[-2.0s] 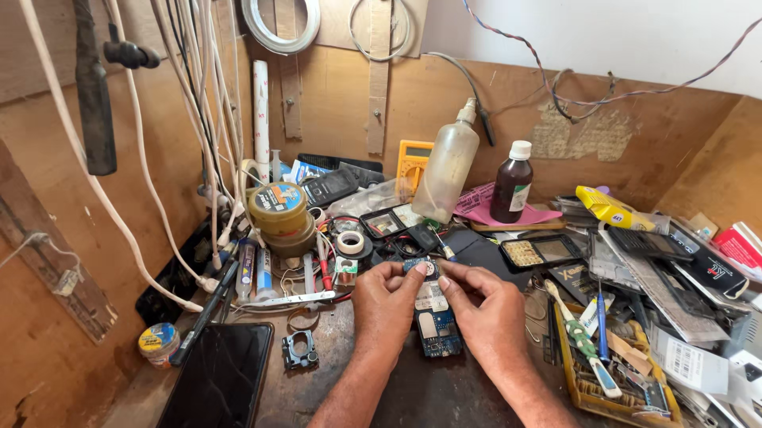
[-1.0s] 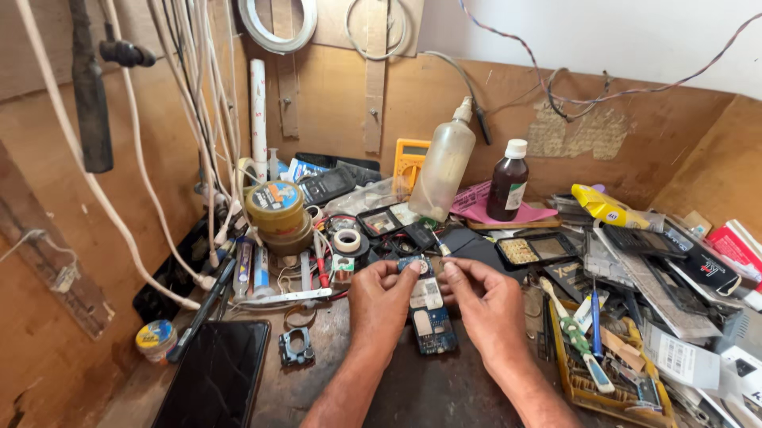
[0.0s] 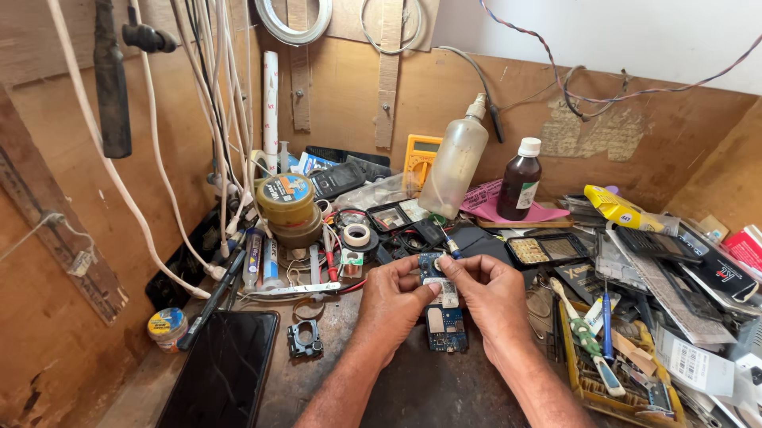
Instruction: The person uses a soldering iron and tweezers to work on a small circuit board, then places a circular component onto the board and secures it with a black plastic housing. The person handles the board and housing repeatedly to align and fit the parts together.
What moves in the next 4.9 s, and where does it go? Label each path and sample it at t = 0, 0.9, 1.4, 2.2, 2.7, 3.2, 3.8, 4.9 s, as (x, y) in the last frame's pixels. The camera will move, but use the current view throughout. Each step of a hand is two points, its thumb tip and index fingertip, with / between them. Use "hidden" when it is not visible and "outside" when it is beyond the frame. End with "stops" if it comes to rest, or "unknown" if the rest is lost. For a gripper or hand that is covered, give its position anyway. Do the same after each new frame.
blue circuit board: (443, 303) (441, 305) (443, 306) (444, 304) (443, 301) (433, 289) (433, 274) (457, 256)
small round silver speaker: (441, 263) (437, 265) (439, 266) (443, 265) (441, 265) (425, 253) (425, 251) (453, 234)
black phone front housing with keypad: (547, 248) (547, 248) (547, 248) (547, 248) (547, 248) (547, 248) (547, 248) (582, 242)
left hand: (438, 289)/(438, 260) (437, 288)/(440, 263) (438, 288)/(441, 262) (439, 285)/(436, 266) (438, 285)/(434, 267) (414, 258)/(418, 258) (401, 241)/(422, 262) (550, 258)/(551, 238)
right hand: (445, 260)/(448, 270) (441, 273)/(443, 257) (443, 272)/(445, 257) (446, 270)/(452, 256) (456, 265)/(463, 258) (445, 267)/(460, 258) (429, 296)/(449, 274) (445, 290)/(468, 266)

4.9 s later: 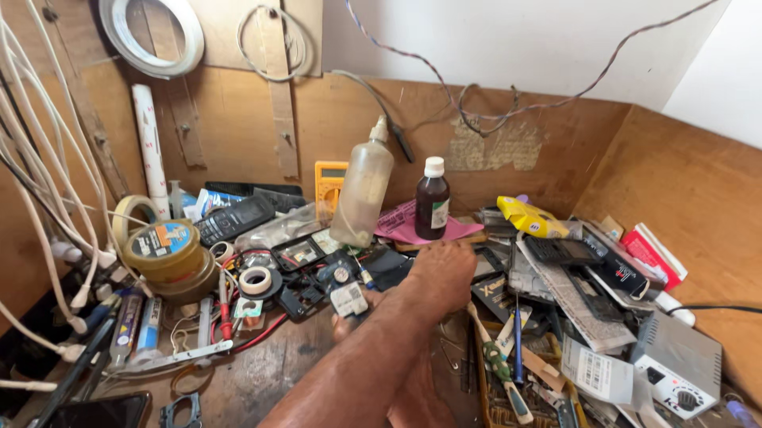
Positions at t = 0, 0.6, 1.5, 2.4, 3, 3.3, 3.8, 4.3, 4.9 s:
blue circuit board: (348, 298) (358, 298) (374, 296) (361, 335) (354, 346) (350, 360) (329, 341) stops
small round silver speaker: (342, 275) (353, 273) (369, 270) (355, 305) (347, 320) (340, 331) (319, 316) stops
black phone front housing with keypad: (486, 260) (401, 224) (312, 332) (319, 335) (331, 339) (333, 343) (329, 348) (322, 339) (320, 353)
left hand: (459, 280)/(459, 258) (409, 273)/(380, 236) (304, 327)/(309, 304) (290, 313)/(308, 299) (308, 325)/(311, 282) (307, 321)/(313, 290) (301, 309)/(313, 293) stops
right hand: (335, 339)/(360, 308) (348, 321)/(368, 299) (364, 309)/(391, 293) (351, 354)/(380, 331) (345, 372)/(372, 341) (341, 389)/(368, 357) (320, 366)/(348, 337) (315, 362)/(344, 335) (306, 364)/(339, 334)

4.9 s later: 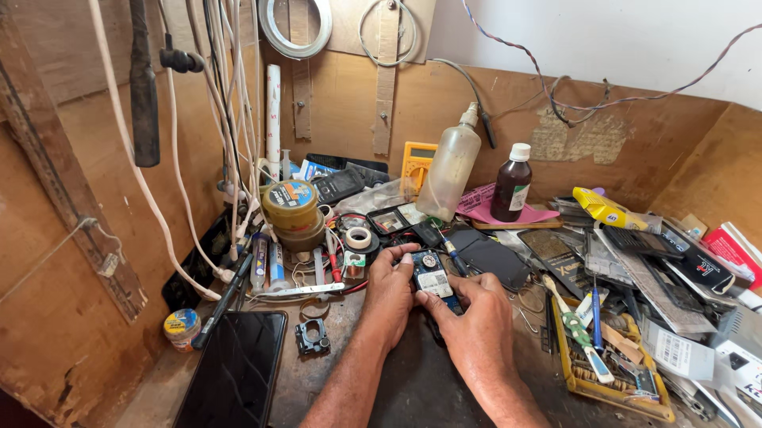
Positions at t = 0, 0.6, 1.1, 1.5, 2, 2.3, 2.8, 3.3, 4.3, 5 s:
blue circuit board: (435, 284) (426, 284) (427, 285) (427, 285) (431, 292) (427, 295) (441, 298) (448, 296) (371, 261) (357, 254)
small round silver speaker: (429, 260) (413, 252) (418, 251) (420, 251) (422, 255) (419, 258) (436, 261) (447, 259) (360, 236) (346, 230)
black phone front housing with keypad: (424, 297) (416, 295) (418, 299) (418, 300) (420, 306) (417, 311) (428, 311) (435, 309) (354, 261) (340, 255)
left hand: (408, 255)/(416, 246) (390, 249)/(399, 241) (425, 268)/(411, 239) (427, 268)/(415, 239) (440, 267)/(419, 242) (439, 271)/(419, 245) (444, 279)/(432, 245) (453, 286)/(440, 255) (362, 252)/(351, 246) (350, 250)/(331, 243)
right hand: (422, 299)/(447, 280) (459, 291)/(447, 296) (452, 302)/(444, 302) (446, 303)/(447, 308) (453, 294)/(445, 309) (446, 297)/(440, 311) (460, 289)/(455, 306) (467, 291)/(465, 305) (420, 264)/(425, 267) (394, 271)/(405, 264)

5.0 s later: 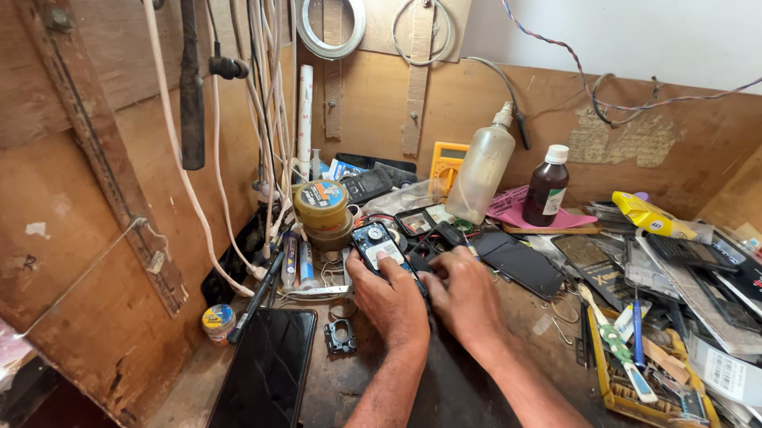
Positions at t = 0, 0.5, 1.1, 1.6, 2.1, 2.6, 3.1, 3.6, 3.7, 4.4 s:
blue circuit board: (386, 258) (427, 264) (471, 296) (468, 297) (474, 299) (474, 300) (477, 300) (487, 310) (492, 311) (477, 326)
small round silver speaker: (375, 233) (423, 231) (472, 264) hidden hidden hidden hidden hidden hidden hidden
black phone front housing with keypad: (369, 258) (414, 260) (456, 299) (456, 302) (458, 306) (458, 308) (457, 313) (463, 326) (466, 328) (456, 341)
black plastic phone back frame: (438, 241) (488, 263) (525, 310) (496, 305) (479, 303) (478, 303) (479, 304) (489, 312) (494, 314) (482, 331)
left hand: (379, 254)/(360, 246) (416, 245)/(417, 240) (457, 281)/(472, 268) (455, 277)/(470, 263) (450, 266)/(475, 270) (449, 267)/(473, 270) (469, 275)/(471, 263) (487, 288)/(482, 266) (491, 287)/(490, 269) (483, 282)/(484, 277)
right hand: (423, 276)/(434, 269) (503, 287)/(497, 281) (534, 349)/(533, 327) (509, 353)/(513, 329) (494, 349)/(495, 325) (492, 350)/(496, 326) (509, 316)/(512, 301) (504, 270)/(496, 280) (512, 271)/(503, 282) (500, 282)/(489, 283)

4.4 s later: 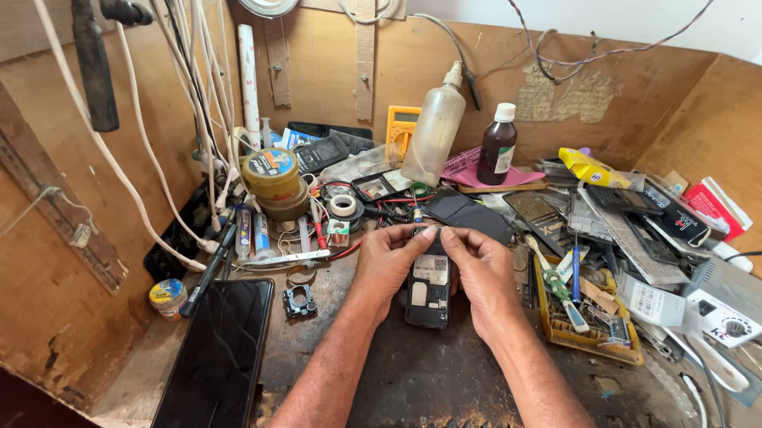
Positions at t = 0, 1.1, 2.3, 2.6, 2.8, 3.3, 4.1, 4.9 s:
blue circuit board: (429, 276) (437, 266) (419, 245) (414, 246) (416, 251) (441, 243) (430, 252) (429, 252)
black phone front housing with keypad: (410, 291) (422, 271) (406, 252) (405, 262) (405, 263) (449, 226) (440, 238) (436, 239)
black plastic phone back frame: (429, 277) (437, 266) (421, 244) (414, 248) (415, 250) (444, 240) (436, 249) (433, 250)
left hand: (432, 234)/(434, 231) (415, 230)/(435, 220) (394, 214)/(409, 195) (408, 217)/(408, 202) (405, 218)/(412, 203) (427, 226)/(428, 205) (417, 236)/(419, 226) (415, 237)/(413, 231)
right hand: (447, 233)/(439, 236) (449, 227)/(443, 222) (408, 265)/(432, 225) (413, 256)/(429, 228) (430, 243)/(440, 241) (455, 239)/(465, 232) (436, 246)/(446, 238) (442, 244)/(450, 241)

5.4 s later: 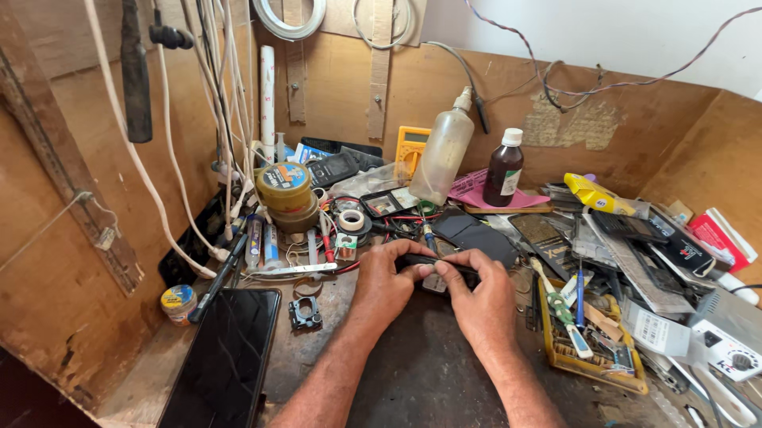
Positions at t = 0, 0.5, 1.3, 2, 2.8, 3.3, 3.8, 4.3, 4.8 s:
blue circuit board: (435, 282) (441, 278) (437, 270) (436, 256) (454, 260) (443, 275) stops
black phone front housing with keypad: (438, 263) (441, 260) (441, 253) (442, 241) (458, 244) (450, 258) stops
black plastic phone back frame: (437, 276) (442, 276) (438, 270) (436, 255) (457, 259) (448, 271) stops
left hand: (429, 267)/(428, 253) (429, 266)/(427, 253) (414, 256)/(418, 246) (411, 248)/(409, 243) (442, 255)/(437, 233) (422, 255)/(425, 244) (424, 256)/(428, 249) stops
right hand: (441, 264)/(451, 262) (458, 255)/(459, 251) (465, 259)/(460, 256) (463, 257)/(460, 259) (478, 248)/(478, 246) (456, 266)/(461, 254) (453, 265)/(462, 261) (445, 263)/(453, 256) (447, 261)/(457, 252)

